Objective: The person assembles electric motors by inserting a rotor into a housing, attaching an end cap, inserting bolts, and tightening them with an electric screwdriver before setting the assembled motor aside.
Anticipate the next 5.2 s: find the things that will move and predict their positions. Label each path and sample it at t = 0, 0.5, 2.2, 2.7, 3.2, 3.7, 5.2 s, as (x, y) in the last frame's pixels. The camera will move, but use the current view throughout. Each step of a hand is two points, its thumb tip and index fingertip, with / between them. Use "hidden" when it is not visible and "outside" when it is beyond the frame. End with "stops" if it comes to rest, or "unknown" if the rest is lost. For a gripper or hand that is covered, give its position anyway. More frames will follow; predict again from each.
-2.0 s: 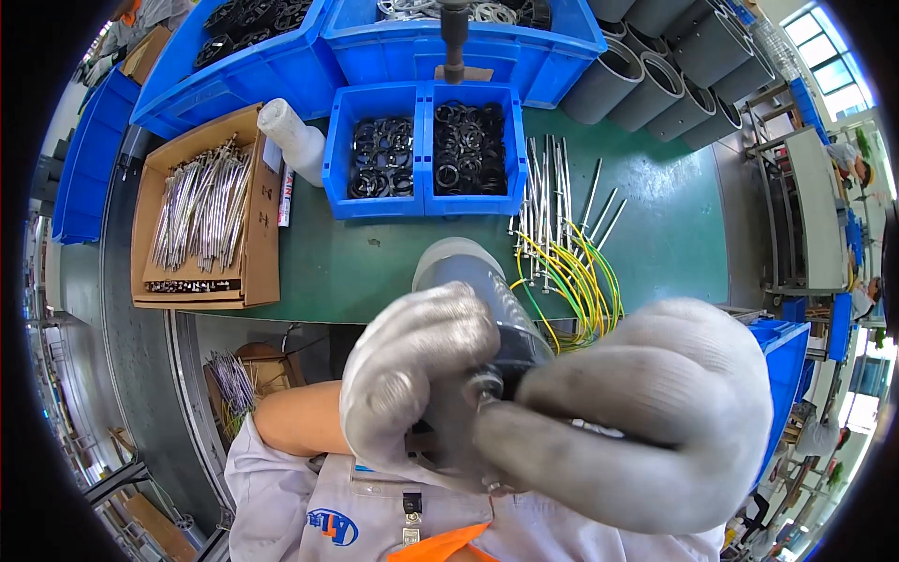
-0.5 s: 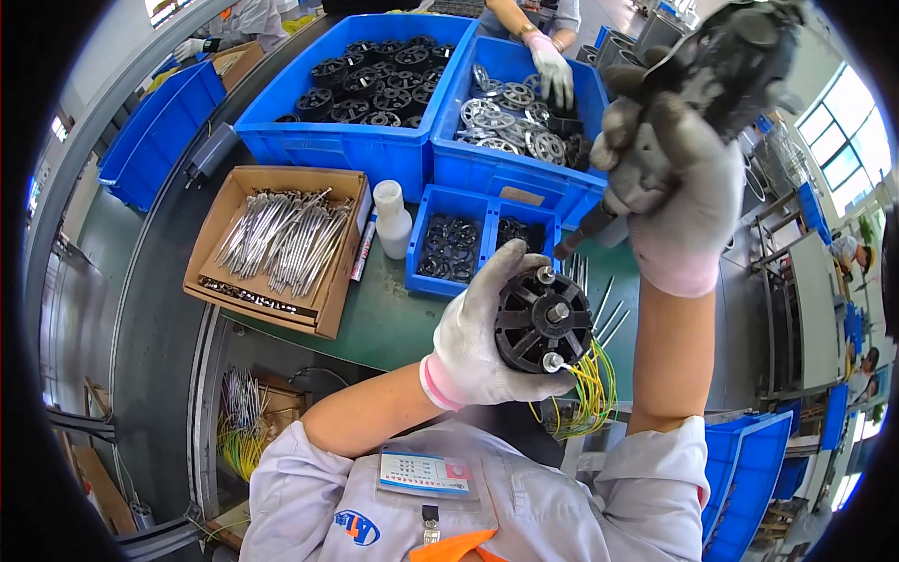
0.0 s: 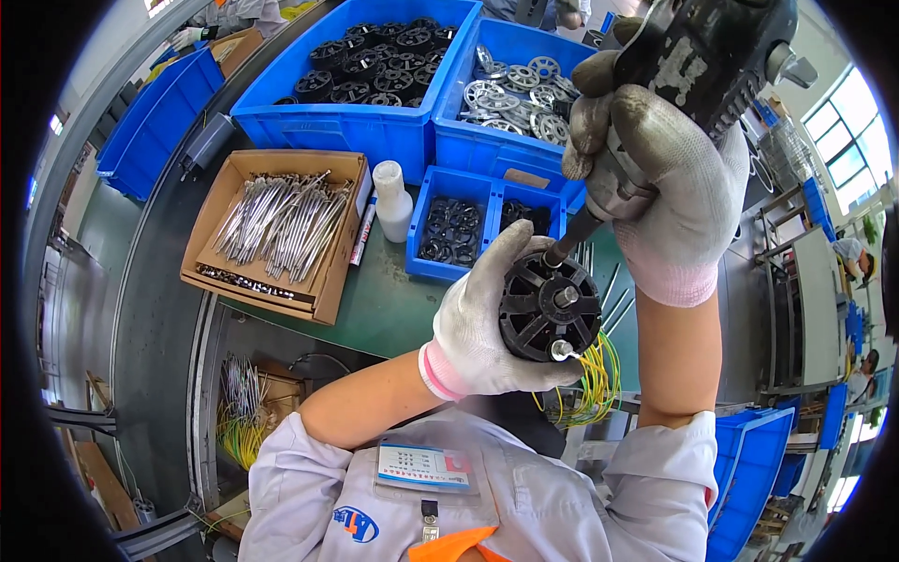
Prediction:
assembled gray motor with black cap and wire: (546, 309) (549, 275) (536, 268) (521, 268) (521, 272) (537, 256) (545, 316)
black hanging power screwdriver: (667, 105) (755, 171) (606, 156) (601, 158) (596, 160) (590, 163) (647, 121)
left hand: (568, 371)/(519, 219) (572, 338)/(521, 188) (578, 268)/(529, 164) (598, 203)/(574, 152) (601, 208)/(582, 154) (589, 228)/(549, 154) (567, 376)/(536, 243)
right hand: (629, 91)/(594, 62) (806, 120)/(685, 22) (690, 120)/(648, 82) (546, 244)/(536, 205) (546, 240)/(537, 208) (643, 94)/(612, 61) (607, 82)/(604, 61)

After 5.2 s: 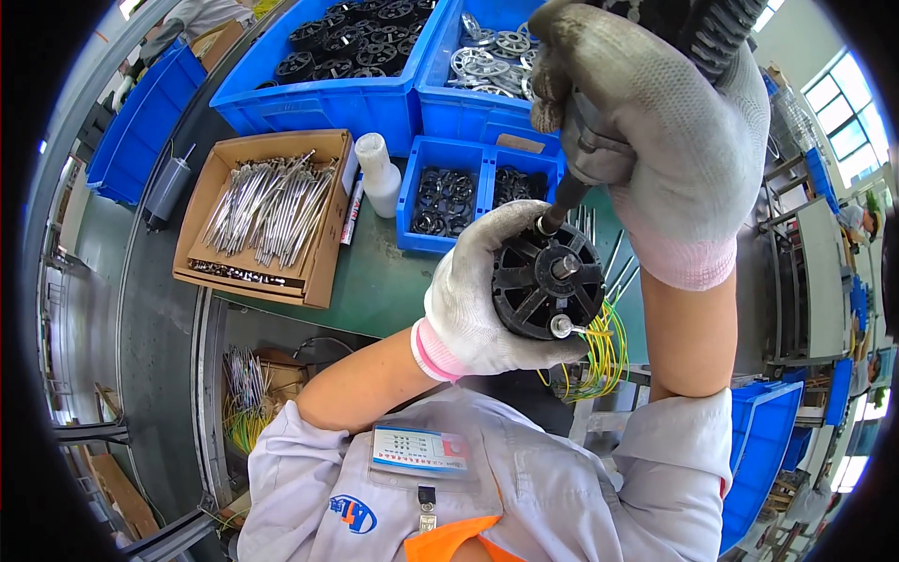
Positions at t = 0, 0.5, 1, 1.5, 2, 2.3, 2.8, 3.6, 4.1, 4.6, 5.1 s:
assembled gray motor with black cap and wire: (545, 288) (543, 280) (531, 273) (517, 292) (546, 276) (528, 243) (329, 265) (127, 453) (156, 477) (164, 497) (164, 497)
black hanging power screwdriver: (646, 70) (659, 56) (726, 146) (684, 145) (757, 93) (527, 92) stops
left hand: (571, 352)/(532, 209) (564, 344)/(527, 211) (557, 328)/(524, 216) (565, 331)/(507, 197) (558, 332)/(525, 206) (563, 285)/(512, 178) (288, 194)/(286, 134) (121, 413)/(119, 441) (162, 433)/(161, 429) (160, 384)/(142, 373) (458, 230)/(458, 219)
right hand: (597, 22)/(592, 4) (626, 8)/outside (627, 263)/(653, 7) (561, 236)/(610, 62) (708, 115)/(688, 3) (666, 185)/(686, 150) (505, 263)/(500, 262) (501, 255)/(489, 231) (506, 303)/(499, 283) (493, 306)/(490, 286) (549, 96)/(556, 79)

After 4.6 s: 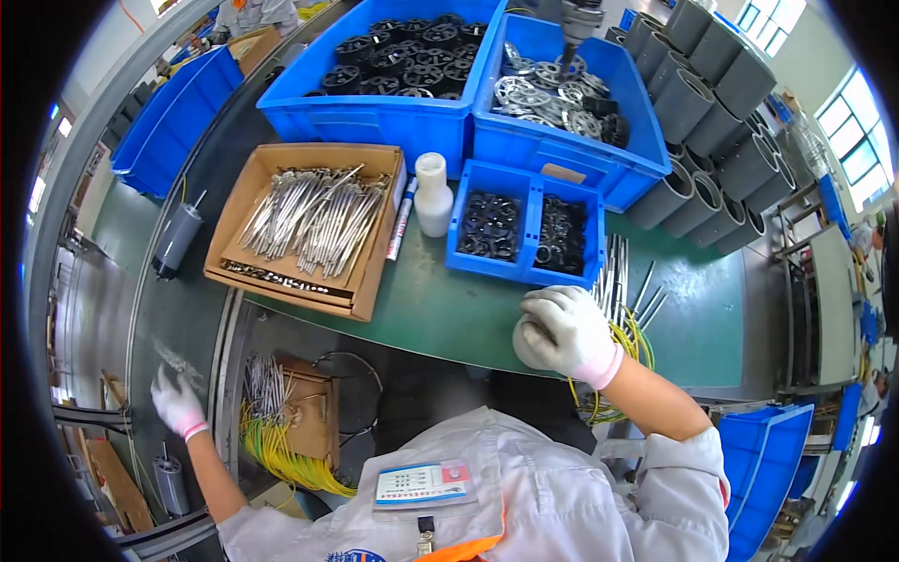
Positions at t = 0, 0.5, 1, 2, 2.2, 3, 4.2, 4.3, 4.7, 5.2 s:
small dark spring washer: hidden hidden hidden (505, 254) (541, 321) (527, 314) hidden hidden hidden hidden
rotor with copper windings: hidden hidden hidden hidden hidden hidden (840, 448) (826, 427) (683, 337) (608, 318)
left hand: (177, 381)/(159, 368) (497, 253)/(497, 243) (491, 249)/(485, 249) (504, 257)/(501, 252) (517, 321)/(535, 308) (521, 320)/(535, 292) (561, 284)/(560, 206) (518, 327)/(521, 264) (555, 372)/(554, 285) (565, 368)/(555, 278)
right hand: (533, 327)/(531, 307) (583, 128)/(590, 112) (599, 182)/(603, 179) (572, 358)/(564, 343) (561, 370)/(559, 349) (758, 483)/(759, 490) (827, 453)/(834, 425) (821, 434)/(830, 389) (625, 375)/(660, 283) (558, 352)/(584, 283)

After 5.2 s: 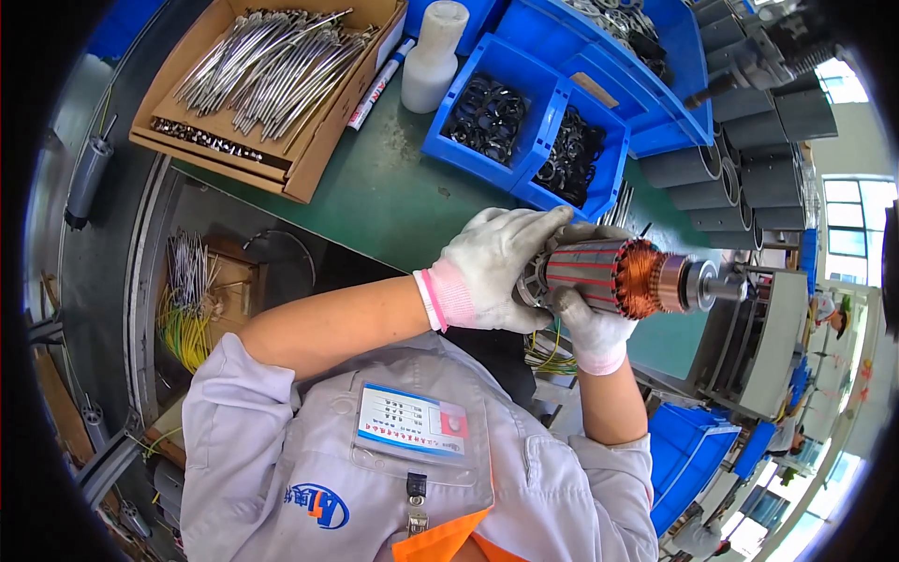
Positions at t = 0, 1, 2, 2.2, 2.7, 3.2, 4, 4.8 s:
rotor with copper windings: (618, 277) (598, 255) (556, 280) (563, 270) hidden hidden (604, 263) (586, 298)
white plastic guide sleeve: (433, 58) outside (580, 230) (586, 229) (635, 213) (548, 137) (417, 58) (433, 53)
gray cylindrical motor housing: hidden hidden (764, 189) (786, 209) (859, 309) (763, 292) (585, 269) (583, 290)
left hand: (541, 313)/(561, 204) outside (579, 323)/(582, 228) (579, 322)/(585, 223) (604, 320)/(619, 205) (778, 352)/(840, 314) (441, 43)/outside (628, 185)/(610, 99)
right hand: (547, 297)/(600, 224) (536, 274)/(624, 209) (754, 183)/(772, 202) (776, 205)/(790, 223) (862, 390)/(880, 279) (640, 372)/(682, 209) (557, 336)/(615, 206) (562, 354)/(600, 212)

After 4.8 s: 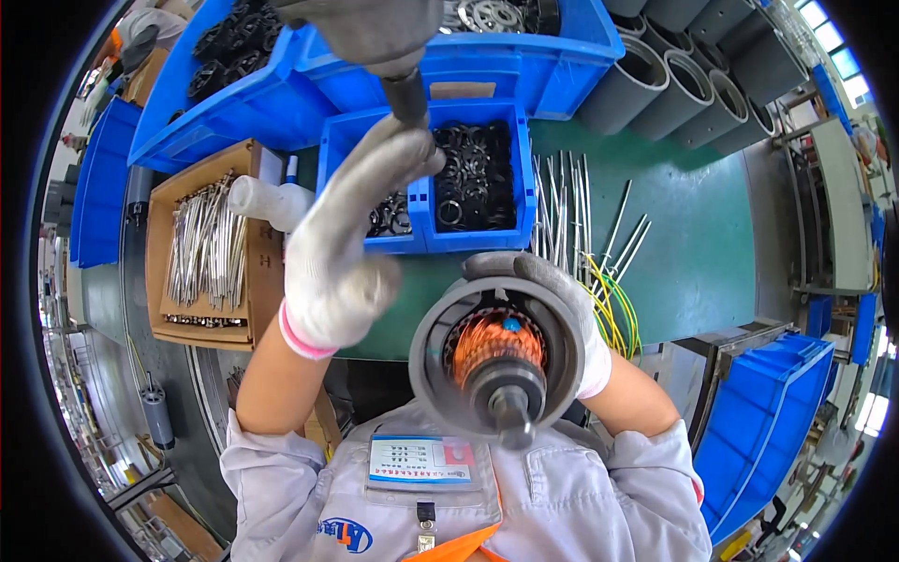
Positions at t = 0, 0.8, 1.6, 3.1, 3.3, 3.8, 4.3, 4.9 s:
rotor with copper windings: (500, 358) (490, 393) (502, 356) (499, 361) (506, 353) (508, 355) hidden hidden
gray cylindrical motor housing: (494, 351) (489, 378) (499, 341) (484, 358) (488, 354) (486, 357) (471, 420) (488, 349)
black spoked end cap: hidden hidden hidden (170, 114) (223, 266) (321, 343) (455, 416) (522, 368)
left hand: (388, 287)/(411, 134) (471, 337)/(467, 271) (479, 346)/(476, 272) (151, 143)/(136, 117) (197, 273)/(180, 231) (319, 391)/(312, 307) (392, 395)/(354, 391) (488, 437)/(491, 289)
right hand: (496, 420)/(489, 252) (500, 358)/(484, 288) (493, 365)/(485, 272) (563, 401)/(564, 400) (568, 387)/(567, 388) (539, 388)/(545, 318) (533, 486)/(638, 244) (518, 441)/(563, 236)

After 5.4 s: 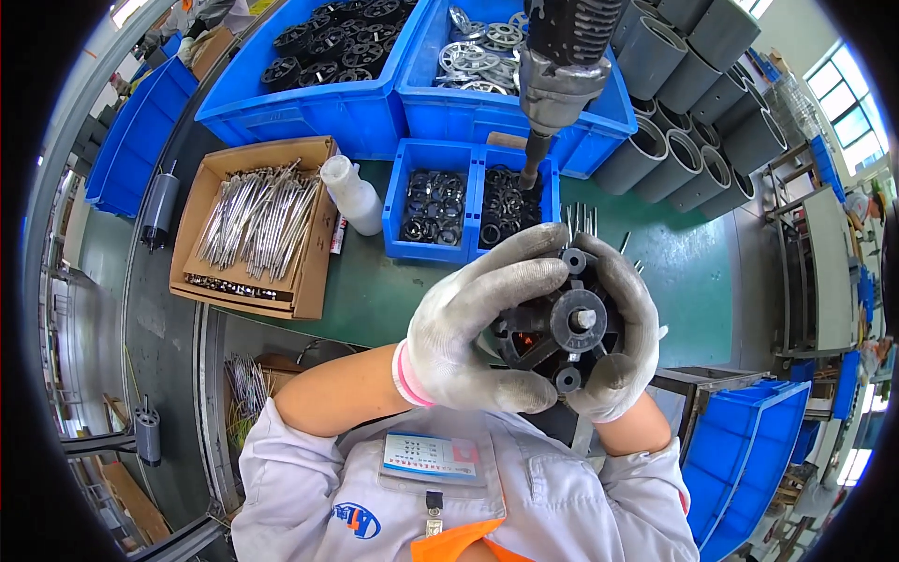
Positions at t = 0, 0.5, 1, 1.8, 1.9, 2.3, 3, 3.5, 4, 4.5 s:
gray cylindrical motor housing: (531, 334) (529, 322) (517, 314) (517, 314) (517, 314) (517, 314) (517, 314) (517, 314) (525, 328) (533, 342)
black spoked end cap: (562, 320) (556, 307) (558, 310) (558, 310) (558, 310) (558, 310) (558, 310) (567, 311) (551, 328) (526, 413)
long bolt with yellow-green wire: hidden hidden hidden (672, 218) (695, 226) (714, 384) (716, 407) (655, 366) (545, 384) (539, 481)
long steel bolt with washer: hidden hidden hidden hidden hidden (238, 145) (448, 126) (613, 197) (558, 272) (531, 379)
left hand: (541, 394)/(556, 258) (503, 361)/(530, 252) (447, 308)/(439, 219) (263, 192)/(264, 195) (264, 188)/(265, 190) (262, 168)/(257, 156) (503, 185)/(504, 137) (553, 275)/(560, 219) (537, 419)/(518, 214) (509, 481)/(477, 346)
right hand: (607, 371)/(597, 253) (605, 323)/(582, 236) (586, 236)/(596, 230) (682, 222)/(688, 197) (701, 221)/(718, 201) (698, 373)/(671, 347) (645, 393)/(646, 369) (666, 356)/(655, 292) (559, 416)/(563, 402) (576, 529)/(556, 486)

